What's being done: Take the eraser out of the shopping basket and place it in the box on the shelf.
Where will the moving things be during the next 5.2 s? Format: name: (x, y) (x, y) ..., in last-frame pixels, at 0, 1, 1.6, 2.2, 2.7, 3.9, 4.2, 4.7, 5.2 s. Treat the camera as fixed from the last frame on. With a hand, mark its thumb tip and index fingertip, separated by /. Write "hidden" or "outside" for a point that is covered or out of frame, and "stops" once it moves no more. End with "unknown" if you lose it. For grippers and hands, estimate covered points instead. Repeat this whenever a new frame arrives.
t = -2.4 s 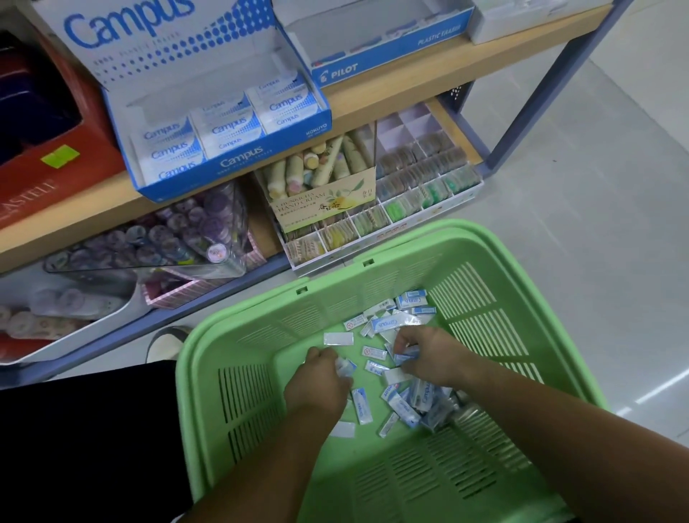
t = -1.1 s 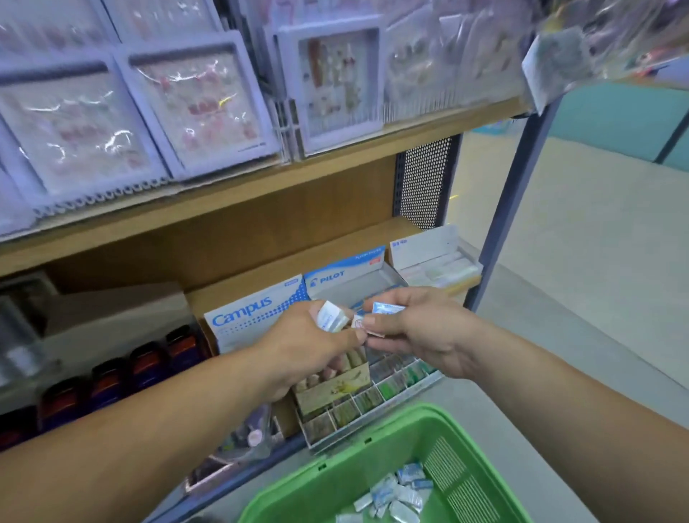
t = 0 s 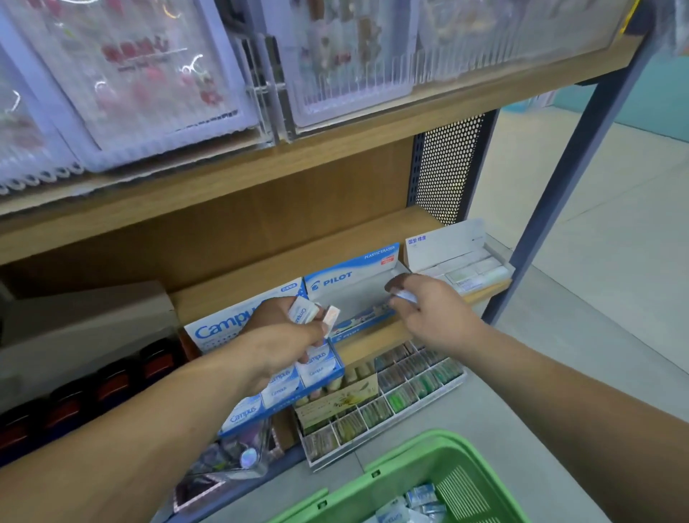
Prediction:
small Pilot eraser: (331, 317) (362, 293) (405, 294) stops
white wrapped eraser: hidden hidden hidden hidden hidden (388, 302) (383, 285) (426, 266) hidden
blue and white Campus eraser: (304, 312) (341, 285) (375, 277) (385, 274) (379, 269) hidden hidden hidden hidden
blue and white Campus eraser: (405, 294) (423, 262) (454, 282) (453, 291) (459, 285) (413, 286) (438, 273) (504, 279) (519, 288)
left hand: (328, 322)/(322, 313) (354, 299)/(361, 290) (389, 285)/(387, 282) (408, 298)/(397, 289) (398, 282)/(394, 276) (383, 268)/(382, 281) (373, 273)/(370, 282) (433, 241)/(412, 250) (455, 249)/(453, 249)
right hand: (394, 297)/(387, 292) (411, 264)/(402, 252) (442, 280)/(436, 269) (440, 288)/(431, 278) (445, 282)/(438, 270) (381, 282)/(388, 283) (415, 266)/(419, 265) (495, 276)/(487, 266) (502, 269)/(509, 260)

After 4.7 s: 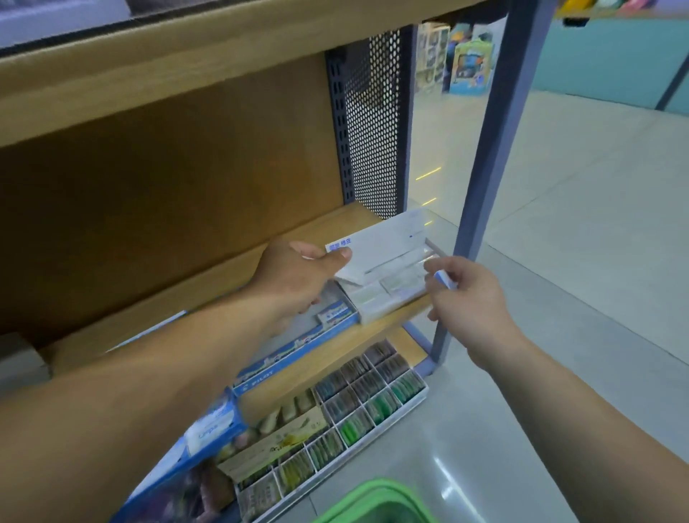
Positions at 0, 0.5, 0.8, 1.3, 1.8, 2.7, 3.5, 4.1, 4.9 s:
blue and white Campus eraser: hidden hidden hidden hidden (368, 286) (335, 293) (144, 387) (202, 376) hidden
blue and white Campus eraser: (445, 280) (464, 289) (453, 291) (460, 289) (443, 276) (373, 283) (234, 367) (251, 366) (214, 363)
left hand: (350, 244)/(332, 257) (390, 249)/(388, 250) (399, 245)/(398, 239) (408, 254)/(406, 232) (395, 259)/(394, 244) (336, 278)/(328, 274) (130, 387)/(137, 378) (190, 377)/(200, 373) (162, 348)/(193, 321)
right hand: (434, 278)/(424, 267) (442, 269)/(451, 257) (431, 272)/(442, 261) (431, 273)/(449, 258) (417, 267)/(424, 266) (340, 281)/(345, 280) (200, 385)/(209, 370) (223, 380)/(224, 372) (175, 382)/(181, 374)

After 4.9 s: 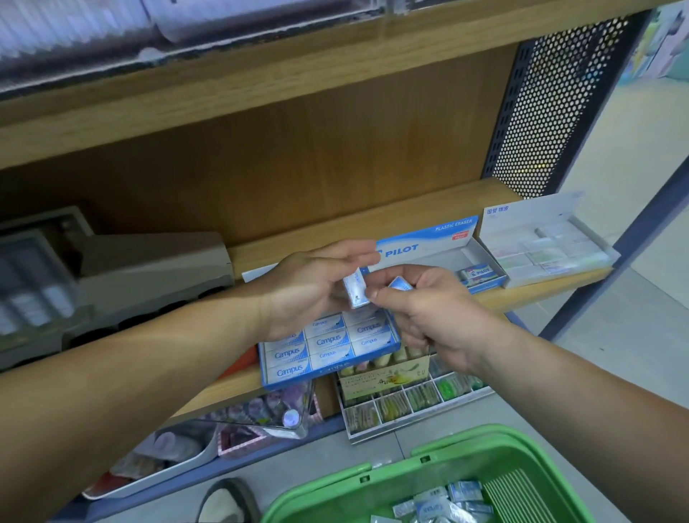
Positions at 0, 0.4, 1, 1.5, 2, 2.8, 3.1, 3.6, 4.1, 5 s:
blue and white Campus eraser: (356, 288) (321, 296) (331, 307) hidden hidden (321, 312) stops
blue and white Campus eraser: (399, 285) (402, 288) (404, 294) (404, 291) (312, 308) (291, 313) (289, 320) hidden hidden (277, 315)
left hand: (354, 264)/(376, 248) (319, 293)/(318, 284) (322, 304)/(338, 300) (342, 291)/(356, 269) (309, 296)/(305, 269) (288, 313)/(301, 283) (284, 311)/(296, 312) (299, 323)/(305, 301) outside outside/(439, 504)
right hand: (367, 292)/(368, 287) (381, 283)/(375, 287) (393, 302)/(382, 283) (401, 308)/(391, 291) (344, 316)/(357, 311) (325, 366)/(322, 303) (333, 363)/(329, 305) (337, 372)/(342, 302) outside/(475, 515) outside/(452, 498)

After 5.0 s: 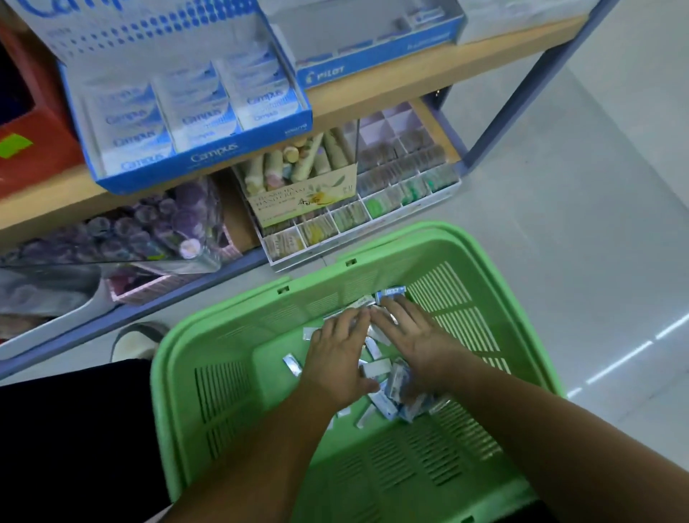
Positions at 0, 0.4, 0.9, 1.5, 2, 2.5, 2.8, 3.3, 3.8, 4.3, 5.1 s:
white wrapped eraser: hidden hidden hidden hidden hidden hidden hidden (382, 353) (357, 340) (409, 285) outside
white wrapped eraser: hidden hidden hidden hidden hidden hidden hidden hidden hidden (357, 309) outside
blue and white Campus eraser: hidden hidden hidden hidden hidden (392, 344) (390, 350) (405, 328) (403, 319) (466, 240) outside
left hand: (379, 380)/(366, 308) (346, 372)/(340, 340) (360, 372)/(334, 320) (359, 422)/(322, 344) (385, 389)/(373, 310) (377, 379)/(359, 321) (378, 381)/(377, 325) (381, 373)/(382, 334) (359, 344)/(349, 341) (413, 299)/(382, 304) outside
right hand: (397, 400)/(377, 301) (387, 387)/(384, 294) (381, 377)/(382, 284) (381, 389)/(380, 289) (387, 390)/(382, 311) (386, 371)/(390, 339) (383, 361)/(381, 338) (391, 330)/(394, 326) (378, 319)/(392, 309) (415, 269)/(430, 252) outside

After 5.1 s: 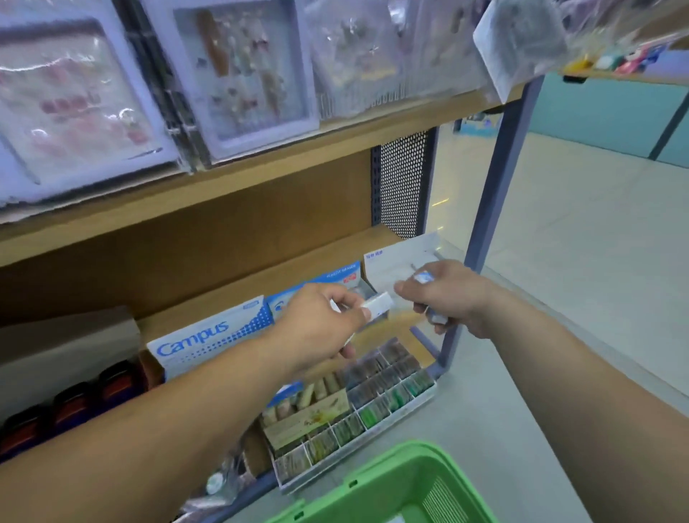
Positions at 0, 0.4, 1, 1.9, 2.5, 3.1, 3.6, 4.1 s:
white wrapped eraser: (377, 306) (404, 260) (411, 272) hidden hidden hidden hidden hidden
white wrapped eraser: (341, 321) hidden hidden (378, 272) (379, 272) (388, 277) stops
blue and white Campus eraser: (424, 278) (456, 267) (464, 275) (421, 257) (425, 263) (440, 267) stops
left hand: (371, 305)/(365, 313) (396, 254)/(394, 263) (391, 268)/(394, 275) (371, 278)/(368, 270) (381, 270)/(376, 257) (385, 273)/(381, 275) (374, 268)/(374, 276) (380, 263)/(381, 265)
right hand: (394, 281)/(407, 291) (435, 274)/(440, 268) (440, 272)/(446, 269) (405, 262)/(400, 242) (411, 275)/(403, 259) (421, 273)/(418, 264) stops

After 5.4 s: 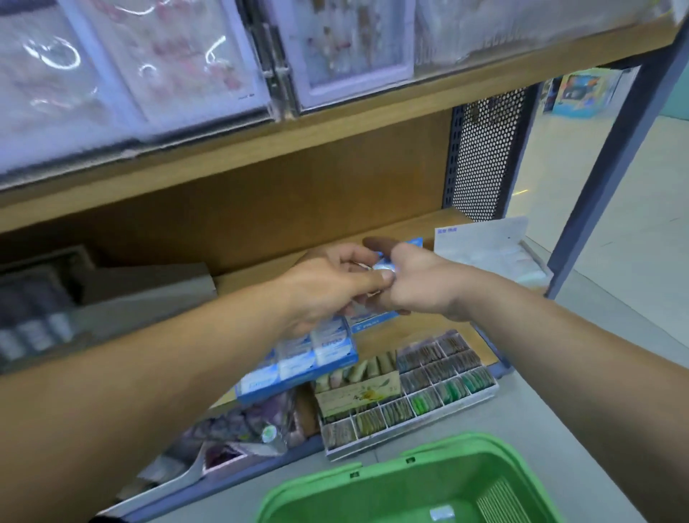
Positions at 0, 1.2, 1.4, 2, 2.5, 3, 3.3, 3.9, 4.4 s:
blue and white Campus eraser: (383, 270) (314, 306) (316, 308) (318, 309) (319, 309) (319, 309) hidden hidden hidden
blue and white Campus eraser: hidden (351, 303) (352, 299) (313, 292) (286, 316) hidden hidden hidden hidden
small Pilot eraser: hidden hidden hidden hidden (326, 309) (337, 296) (338, 290) (402, 292) (404, 297)
left hand: (391, 273)/(383, 271) (321, 310)/(321, 301) (307, 311)/(315, 295) (319, 293)/(312, 303) (276, 314)/(281, 311) (302, 298)/(306, 294) (340, 284)/(346, 269) (397, 289)/(402, 286) (390, 300)/(387, 284)
right hand: (367, 306)/(363, 245) (353, 325)/(336, 296) (356, 321)/(339, 294) (317, 322)/(319, 298) (326, 324)/(324, 305) (350, 308)/(340, 294) (379, 300)/(375, 289) (428, 299)/(442, 282) (424, 297)/(438, 273)

